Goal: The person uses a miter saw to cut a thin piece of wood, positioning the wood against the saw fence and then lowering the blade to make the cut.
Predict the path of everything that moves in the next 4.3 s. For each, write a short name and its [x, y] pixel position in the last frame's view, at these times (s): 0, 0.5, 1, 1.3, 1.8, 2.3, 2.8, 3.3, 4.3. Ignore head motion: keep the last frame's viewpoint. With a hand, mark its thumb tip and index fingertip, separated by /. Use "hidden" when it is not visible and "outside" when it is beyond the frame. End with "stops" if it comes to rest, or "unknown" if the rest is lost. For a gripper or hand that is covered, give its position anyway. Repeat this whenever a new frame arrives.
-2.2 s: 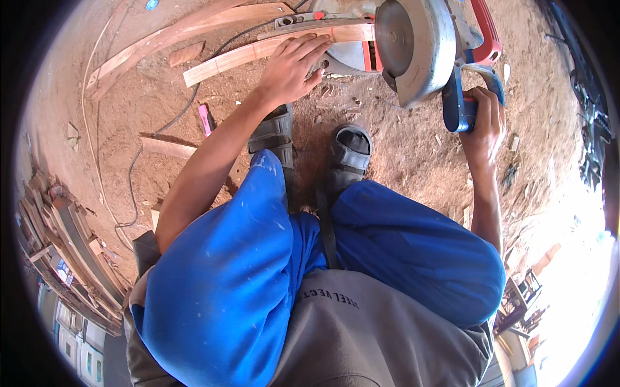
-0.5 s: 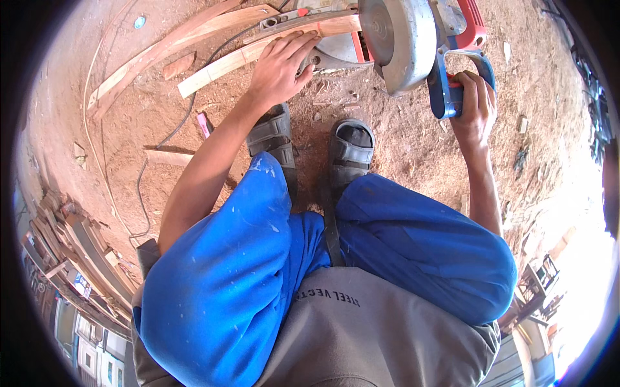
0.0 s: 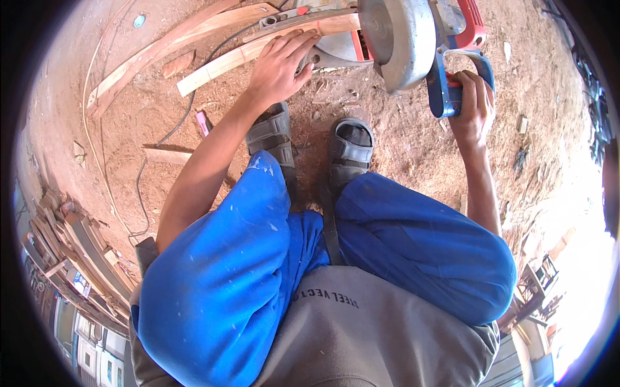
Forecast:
miter saw with blue and red handles: [408, 41] [401, 30] [399, 29] [398, 31] [398, 31] [398, 34] stops

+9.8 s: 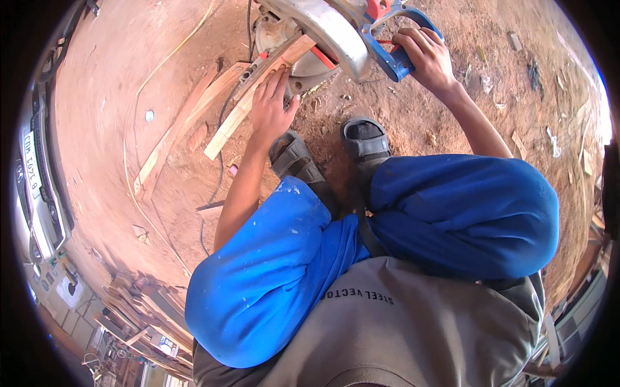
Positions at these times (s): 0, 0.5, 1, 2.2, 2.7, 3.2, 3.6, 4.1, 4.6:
long thin pale wood strip: [253, 95] [251, 95] [249, 99] [249, 103] [257, 108] [263, 118] [260, 127] [238, 173] [240, 171]
miter saw with blue and red handles: [334, 31] [336, 29] [334, 27] [333, 15] [331, 13] [332, 13] [332, 14] [322, 17] [324, 12]
left hand: [299, 96]/[289, 71] [300, 96]/[289, 69] [299, 96]/[289, 69] [281, 99]/[274, 79] [282, 102]/[270, 81] [274, 110]/[270, 98] [270, 129]/[262, 113] [254, 162]/[244, 148] [291, 107]/[274, 94]
right hand: [401, 53]/[395, 37] [406, 50]/[400, 36] [416, 55]/[401, 35] [414, 39]/[403, 14] [410, 30]/[401, 10] [411, 28]/[402, 8] stops

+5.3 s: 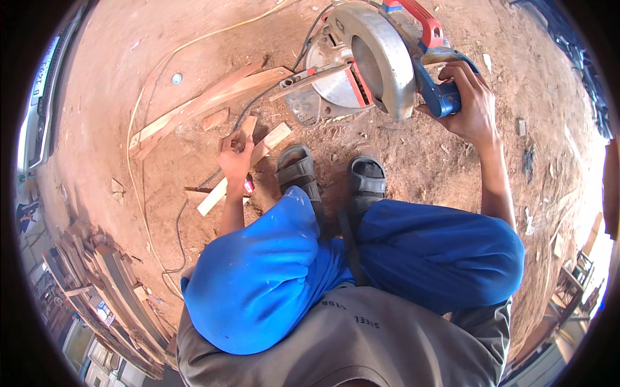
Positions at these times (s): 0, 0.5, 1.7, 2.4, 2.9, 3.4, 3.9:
small wood block: [247, 129] [237, 128] stops
right hand: [428, 105]/[447, 78] [427, 102]/[447, 64] [455, 101]/[450, 76] [453, 95]/[451, 74] stops

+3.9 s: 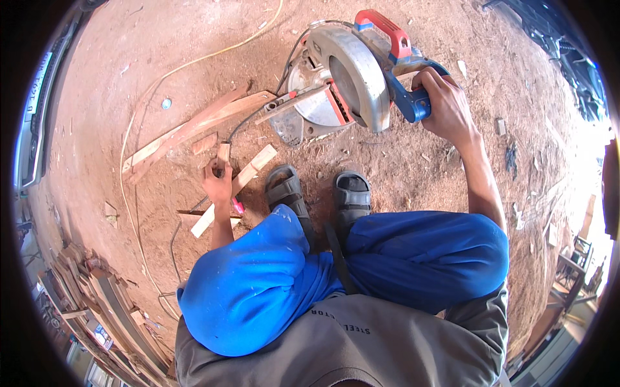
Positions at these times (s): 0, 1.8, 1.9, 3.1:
right hand: [424, 105]/[421, 86] [423, 110]/[424, 82] [424, 111]/[426, 85] [401, 113]/[419, 95]

